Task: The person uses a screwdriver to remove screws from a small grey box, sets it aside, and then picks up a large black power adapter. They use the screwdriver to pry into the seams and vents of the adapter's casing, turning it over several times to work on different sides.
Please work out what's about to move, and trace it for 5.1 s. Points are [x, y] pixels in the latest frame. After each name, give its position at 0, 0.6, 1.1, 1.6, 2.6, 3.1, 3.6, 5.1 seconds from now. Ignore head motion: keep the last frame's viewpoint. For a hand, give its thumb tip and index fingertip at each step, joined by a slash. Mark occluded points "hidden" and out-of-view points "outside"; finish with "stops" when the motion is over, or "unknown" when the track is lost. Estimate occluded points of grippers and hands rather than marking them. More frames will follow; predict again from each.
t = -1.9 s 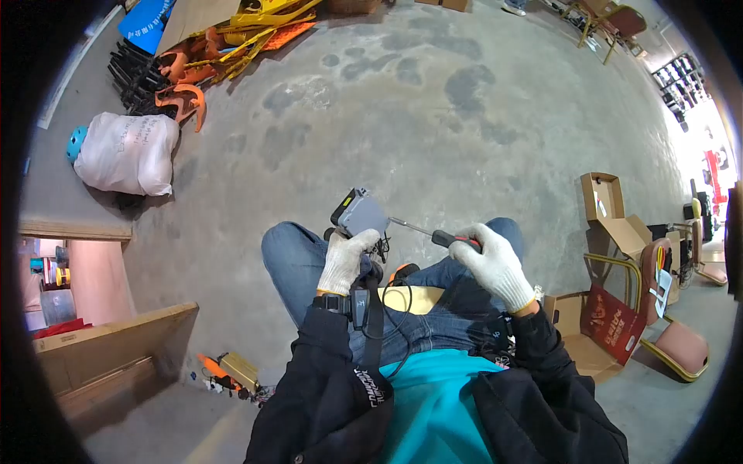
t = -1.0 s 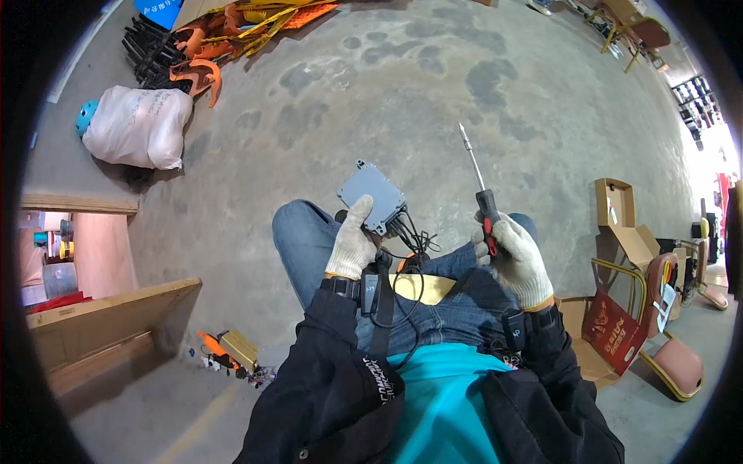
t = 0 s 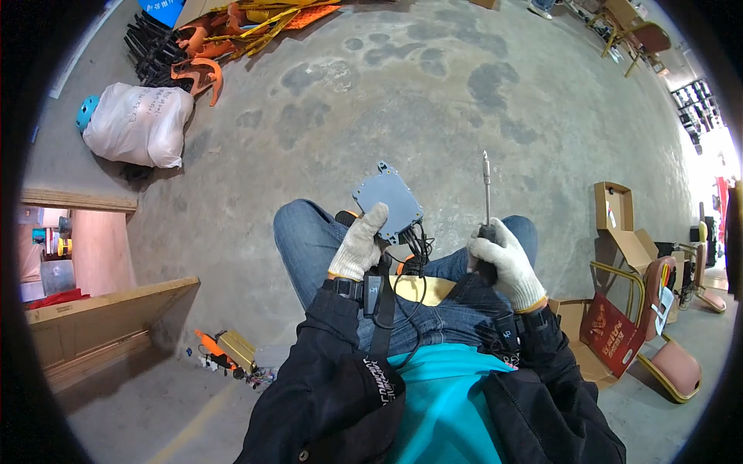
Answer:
small grey box with black wires: [389, 202] [407, 216] [440, 243] [443, 253] [460, 235] [458, 234] [471, 227] [564, 190]
red and black handled screwdriver: [488, 226] [493, 233] [467, 222] [478, 236] [493, 250] [492, 248] [499, 248] [567, 236]
left hand: [381, 206]/[394, 197] [412, 240]/[411, 212] [432, 271]/[445, 236] [430, 262]/[427, 244] [425, 247]/[429, 250] [425, 244]/[423, 247] [420, 238]/[420, 235] [395, 225]/[396, 222]
right hand: [477, 240]/[472, 232] [468, 241]/[472, 244] [454, 253]/[456, 219] [464, 262]/[468, 248] [479, 238]/[478, 241] [478, 240]/[475, 239] [490, 228]/[488, 233] [581, 207]/[570, 212]

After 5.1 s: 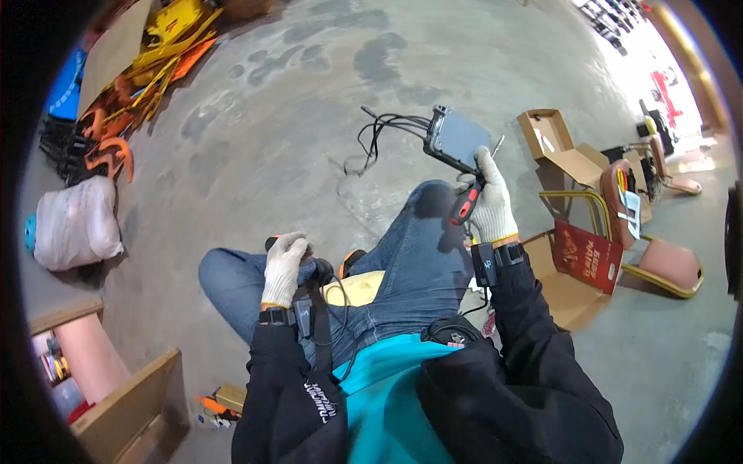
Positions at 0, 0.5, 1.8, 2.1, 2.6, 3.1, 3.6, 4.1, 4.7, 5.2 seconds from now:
small grey box with black wires: [457, 139] [563, 176] [593, 265] [591, 244] [449, 137] [250, 187] [206, 347] [246, 421] [318, 403] [323, 396]
red and black handled screwdriver: [478, 186] [565, 218] [583, 295] [583, 279] [482, 189] [371, 197] [426, 163] [415, 165] [396, 181] [372, 203]
left hand: [301, 241]/[304, 236] [305, 242]/[309, 238] [318, 235]/[321, 233] [320, 232]/[322, 229] [351, 223]/[349, 201] [259, 197]/[251, 179] [207, 354]/[208, 343] [241, 426]/[239, 419] [318, 408]/[319, 410] [340, 412]/[337, 411]
right hand: [483, 150]/[474, 159] [578, 192]/[572, 195] [601, 279]/[591, 279] [600, 260]/[591, 262] [481, 158]/[479, 171] [345, 185]/[335, 185] [405, 144]/[410, 156] [393, 153]/[397, 161] [368, 170]/[374, 174] [343, 188]/[358, 192]

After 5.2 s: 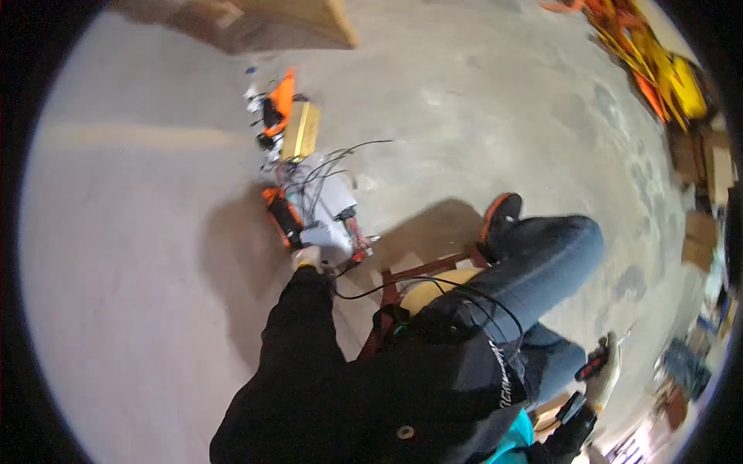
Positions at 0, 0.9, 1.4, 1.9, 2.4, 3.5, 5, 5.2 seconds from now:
red and black handled screwdriver: [602, 353] [439, 434] [421, 414] [437, 406] [427, 387] [437, 388] outside outside
large black power adapter with cords: [429, 397] [429, 397] [429, 397] [429, 397] [429, 397] [437, 403] [499, 448] [555, 439]
left hand: [312, 262]/[311, 256] [440, 119]/[438, 123] [623, 274]/[620, 256] [582, 339]/[580, 326] [576, 335]/[572, 323] [568, 337]/[564, 323] [633, 324]/[627, 323] [612, 319]/[601, 324]
right hand: [617, 336]/[607, 339] [436, 429]/[432, 428] [424, 405]/[414, 403] [443, 401]/[431, 402] [438, 383]/[432, 383] [439, 389]/[435, 390] outside outside

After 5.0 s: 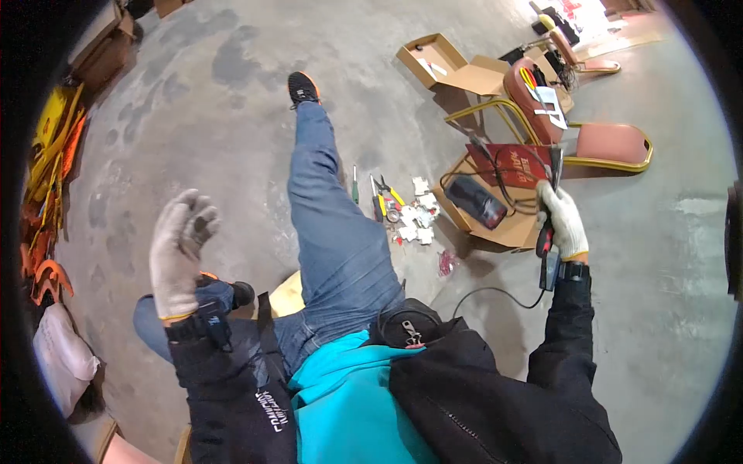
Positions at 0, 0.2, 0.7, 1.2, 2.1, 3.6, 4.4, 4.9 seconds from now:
red and black handled screwdriver: [549, 217] [537, 167] [245, 140] [268, 92] [246, 209] [250, 254] [258, 258] [252, 262]
large black power adapter with cords: [475, 201] [436, 143] [115, 256] [160, 285] [200, 264] [189, 256] [199, 274] [197, 277]
left hand: [179, 205]/[193, 194] [204, 222]/[223, 218] [147, 253]/[176, 216] [131, 297]/[144, 256] [174, 280]/[175, 261] [216, 268]/[220, 256] [188, 270]/[184, 250] [183, 270]/[185, 255]
right hand: [541, 181]/[540, 197] [522, 124]/[520, 144] [211, 133]/[230, 126] [224, 72]/[240, 79] [233, 224]/[237, 218] [225, 264]/[228, 260] [242, 281]/[232, 259] [236, 285]/[231, 268]

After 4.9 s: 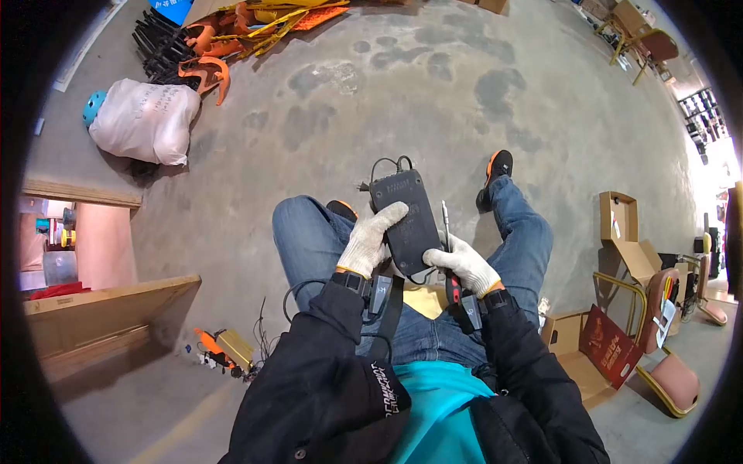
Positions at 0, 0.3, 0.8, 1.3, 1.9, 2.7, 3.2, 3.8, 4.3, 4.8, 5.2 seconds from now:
red and black handled screwdriver: [449, 254] [449, 251] [473, 244] [561, 283] [502, 291] hidden hidden hidden hidden hidden hidden
large black power adapter with cords: [406, 222] [408, 222] [406, 222] [400, 231] [419, 235] [426, 226] [406, 226] [408, 230] [419, 240] stops
green handled screwdriver: hidden hidden hidden [509, 266] [509, 266] [539, 231] [568, 191] [559, 171] [449, 211] [447, 214] [453, 212]
left hand: [402, 206]/[404, 196] [406, 206]/[406, 196] [403, 205]/[401, 193] [393, 208]/[395, 210] [418, 213]/[407, 216] [424, 219]/[419, 198] [403, 217]/[402, 190] [407, 221]/[408, 197] [421, 232]/[423, 205] [422, 229]/[424, 207] [420, 230]/[427, 223]
right hand: [427, 257]/[423, 240] [429, 255]/[424, 243] [455, 236]/[455, 225] [554, 285]/[554, 282] [502, 289]/[508, 287] [516, 268]/[523, 266] [569, 199]/[564, 195] [561, 183]/[553, 173] [439, 217]/[442, 211] [440, 227]/[443, 219] [441, 223]/[441, 214]

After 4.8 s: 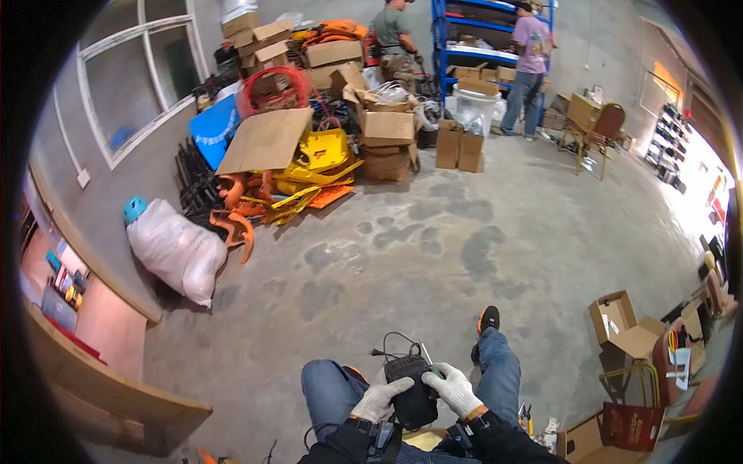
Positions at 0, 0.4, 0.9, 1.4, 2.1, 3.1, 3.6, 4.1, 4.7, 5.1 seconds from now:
large black power adapter with cords: [411, 391] [412, 389] [413, 391] [414, 390] [397, 381] [405, 384] stops
green handled screwdriver: [433, 368] [438, 366] [436, 366] [438, 367] [438, 375] [422, 388] [421, 387] [430, 391] stops
left hand: [411, 380]/[414, 365] [411, 381]/[418, 377] [416, 387]/[420, 369] [417, 386]/[418, 365] [398, 372]/[393, 355] [405, 376]/[402, 361] [405, 377]/[400, 361] [412, 382]/[399, 365] [413, 388]/[394, 371] [415, 383]/[394, 367]
right hand: [426, 378]/[431, 372] [427, 375]/[429, 369] [428, 375]/[433, 369] [428, 376]/[432, 371] [437, 386]/[439, 374] [425, 397]/[425, 380] [424, 394]/[426, 380] [429, 395]/[429, 394] [428, 403]/[432, 395] [430, 391]/[425, 400]

